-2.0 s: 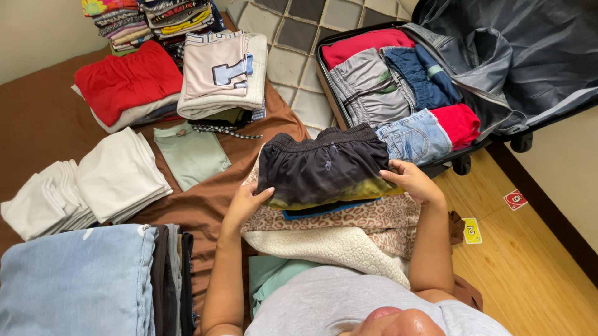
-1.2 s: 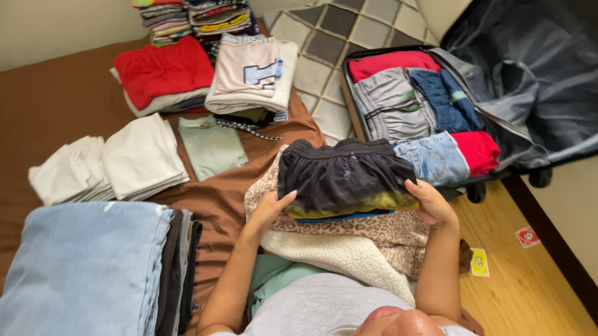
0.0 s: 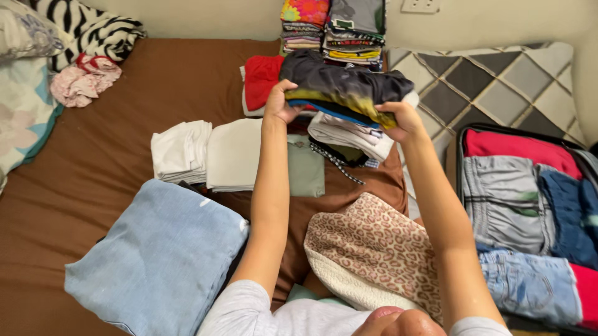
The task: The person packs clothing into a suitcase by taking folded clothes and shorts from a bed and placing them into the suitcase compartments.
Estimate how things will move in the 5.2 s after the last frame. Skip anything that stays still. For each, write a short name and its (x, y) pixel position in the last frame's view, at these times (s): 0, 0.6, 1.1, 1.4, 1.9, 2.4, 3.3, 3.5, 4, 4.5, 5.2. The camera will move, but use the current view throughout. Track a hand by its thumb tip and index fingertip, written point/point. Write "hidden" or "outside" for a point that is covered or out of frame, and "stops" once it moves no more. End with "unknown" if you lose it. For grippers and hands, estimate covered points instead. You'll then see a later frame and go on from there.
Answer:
black and yellow folded shorts bundle: (344, 86) (286, 71) (292, 68) (293, 67) (292, 69) (291, 60) (292, 66) (294, 64) (293, 61) stops
left hand: (293, 84)/(299, 80) (250, 90)/(245, 88) (250, 86)/(234, 90) (253, 78)/(253, 90) (250, 86)/(250, 90) (255, 68)/(242, 70) (308, 73)/(298, 57) (311, 78)/(302, 58) (278, 84)/(269, 68) (259, 73)/(246, 77) (290, 79)/(297, 89)
right hand: (379, 106)/(379, 102) (315, 93)/(318, 80) (320, 88)/(326, 78) (322, 82)/(325, 80) (321, 84)/(325, 76) (323, 82)/(325, 76) (323, 85)/(330, 78) (319, 89)/(338, 69) (321, 79)/(338, 76) (320, 89)/(321, 89) (324, 80)/(329, 74)

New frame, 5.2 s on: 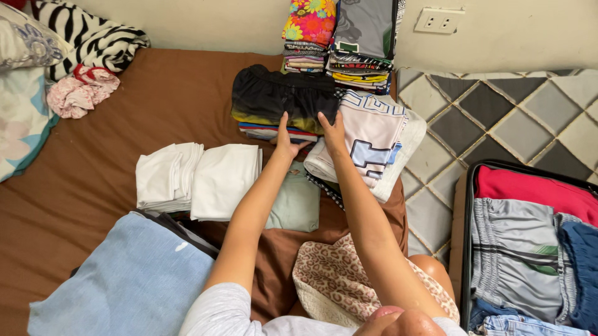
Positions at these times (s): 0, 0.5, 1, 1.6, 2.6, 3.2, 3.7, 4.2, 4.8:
black and yellow folded shorts bundle: (285, 97) (285, 97) (287, 105) (287, 114) (283, 125) stops
grey shorts with green stripe: (520, 256) (520, 256) (520, 256) (520, 256) (512, 245) (529, 246) (421, 305) outside outside
left hand: (284, 113)/(294, 119) (278, 113)/(242, 131) (274, 122)/(270, 109) (315, 130)/(300, 102) (425, 243)/(421, 229) (435, 249)/(440, 249) (396, 288)/(393, 259) (344, 331)/(351, 296) outside/(392, 326)
right hand: (320, 114)/(327, 106) (322, 115)/(341, 97) (306, 131)/(312, 114) (361, 189)/(362, 166) (523, 255)/(537, 251) (561, 221)/(544, 213) (462, 311)/(464, 290) outside (514, 335)/(544, 333)

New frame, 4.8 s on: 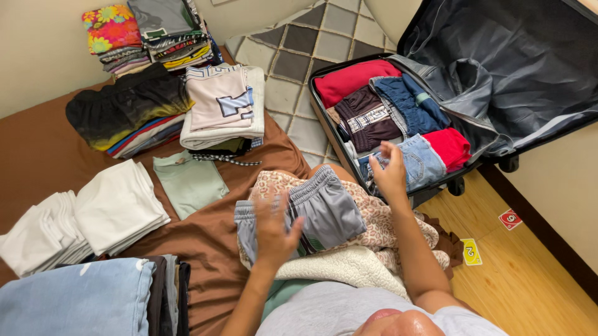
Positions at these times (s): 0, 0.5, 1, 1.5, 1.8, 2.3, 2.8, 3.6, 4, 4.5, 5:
grey shorts with green stripe: (301, 217) (298, 214) (294, 213) (295, 213) (296, 216) (343, 190) stops
maroon shorts with white lettering: (367, 119) (367, 119) (353, 86) (349, 108) (332, 109) (297, 181) (272, 203) (286, 236) (288, 234) (300, 218) (299, 200)
left hand: (303, 219)/(285, 190) (329, 221)/(328, 192) (328, 221)/(327, 193) (329, 219)/(327, 192) (329, 219)/(325, 192) (303, 184)/(305, 169) (272, 202)/(269, 175) (258, 226)/(259, 218) (257, 218)/(257, 214) (313, 221)/(297, 192) (336, 219)/(334, 190)
right hand: (371, 159)/(383, 145) (366, 118)/(377, 106) (375, 109)/(387, 98) (372, 111)/(371, 111) (361, 106)/(357, 102) (321, 172)/(322, 149) (330, 167)/(327, 147) (331, 229)/(340, 224) (324, 210)/(330, 207) (359, 160)/(362, 158) (387, 124)/(407, 99)

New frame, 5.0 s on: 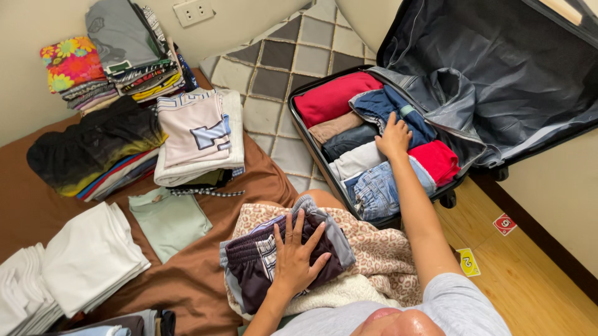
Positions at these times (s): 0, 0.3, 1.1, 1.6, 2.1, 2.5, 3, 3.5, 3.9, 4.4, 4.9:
maroon shorts with white lettering: (283, 259) (283, 257) (284, 259) (284, 259) (285, 260) (285, 263) (284, 265) (286, 282) stops
blue shorts with mint tab: (394, 113) (394, 113) (349, 124) (343, 125) (347, 126) (349, 126) (345, 126) (302, 149) (293, 225) (276, 260) (277, 277)
right hand: (377, 137)/(396, 111) (379, 132)/(389, 108) (335, 108)/(344, 99) (358, 119)/(374, 113) (364, 118)/(369, 111) (362, 113)/(365, 117) (357, 111)/(351, 110) (334, 118)/(322, 113) (347, 185)/(326, 175) (346, 246)/(332, 211) (328, 266)/(311, 230)

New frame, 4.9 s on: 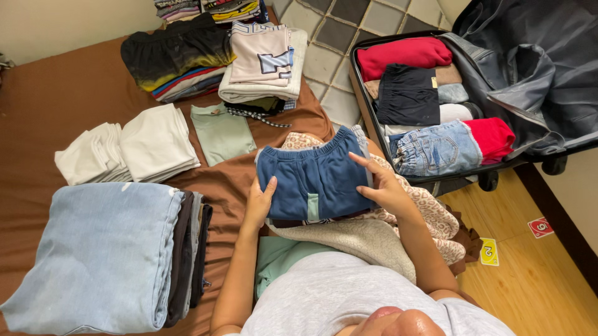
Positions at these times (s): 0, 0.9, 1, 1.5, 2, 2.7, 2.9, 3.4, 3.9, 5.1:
grey shorts with green stripe: (361, 140) (361, 140) (361, 140) (361, 140) (361, 140) (361, 140) (361, 140) (361, 140) hidden (372, 165)
blue shorts with mint tab: (313, 180) (321, 178) (320, 177) (322, 178) (323, 175) (321, 174) (318, 176) (324, 219) (324, 219) (361, 166)
dark navy shorts with cream label: (408, 95) (408, 95) (408, 95) (408, 95) (406, 99) (419, 97) (425, 76) (327, 173) (317, 171) (315, 187)
left hand: (274, 178)/(273, 167) (284, 177)/(254, 158) (295, 177)/(275, 153) (325, 179)/(322, 156) (324, 179)/(322, 156) (323, 177)/(321, 153) (320, 180)/(318, 156) (273, 189)/(276, 164) (282, 188)/(278, 155) (272, 199)/(262, 189)
right hand: (357, 192)/(349, 156) (355, 167)/(362, 139) (333, 179)/(335, 149) (331, 163)/(333, 138) (433, 88)/(448, 91) (434, 79)/(433, 77) (435, 69)/(433, 61) (352, 177)/(350, 168) (371, 177)/(365, 144) (362, 185)/(389, 160)

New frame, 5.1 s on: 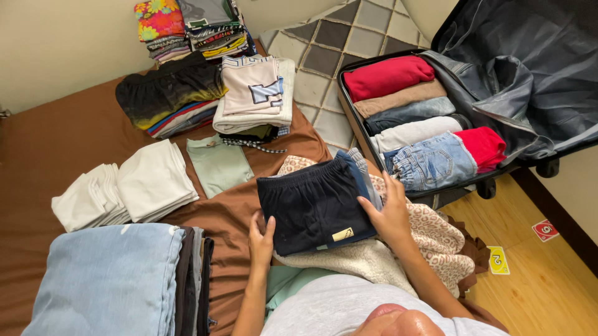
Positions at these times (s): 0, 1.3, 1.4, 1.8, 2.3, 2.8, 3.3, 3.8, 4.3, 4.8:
grey shorts with green stripe: (368, 179) (325, 91) (305, 67) (229, 22) (197, 42) (198, 36) (199, 47) stops
blue shorts with mint tab: (357, 182) (308, 101) (288, 73) (194, 66) (165, 70) (169, 56) stops
dark navy shorts with cream label: (315, 205) (269, 125) (253, 101) (186, 54) (159, 65) (165, 58) (166, 60) (162, 68) (152, 64) (152, 64)
folded pile with pale pink lettered jersey: (255, 93) (255, 93) (255, 93) (255, 93) (255, 93) (255, 93) (255, 93) (255, 93) (251, 82) (252, 82)
left hand: (273, 219)/(263, 210) (235, 138)/(235, 122) (219, 114)/(219, 102) (154, 66)/(165, 69) (139, 84)/(128, 89) (154, 57)/(132, 46) (198, 60)/(181, 47) (187, 63)/(174, 51) (236, 88)/(222, 85) (226, 98)/(211, 105)
right hand: (360, 199)/(384, 173) (319, 135)/(311, 121) (303, 112)/(295, 101) (231, 57)/(226, 51) (193, 65)/(206, 51) (205, 74)/(213, 66) (213, 95)/(218, 70) (249, 97)/(254, 77) (280, 95)/(290, 86) (281, 97)/(277, 101)

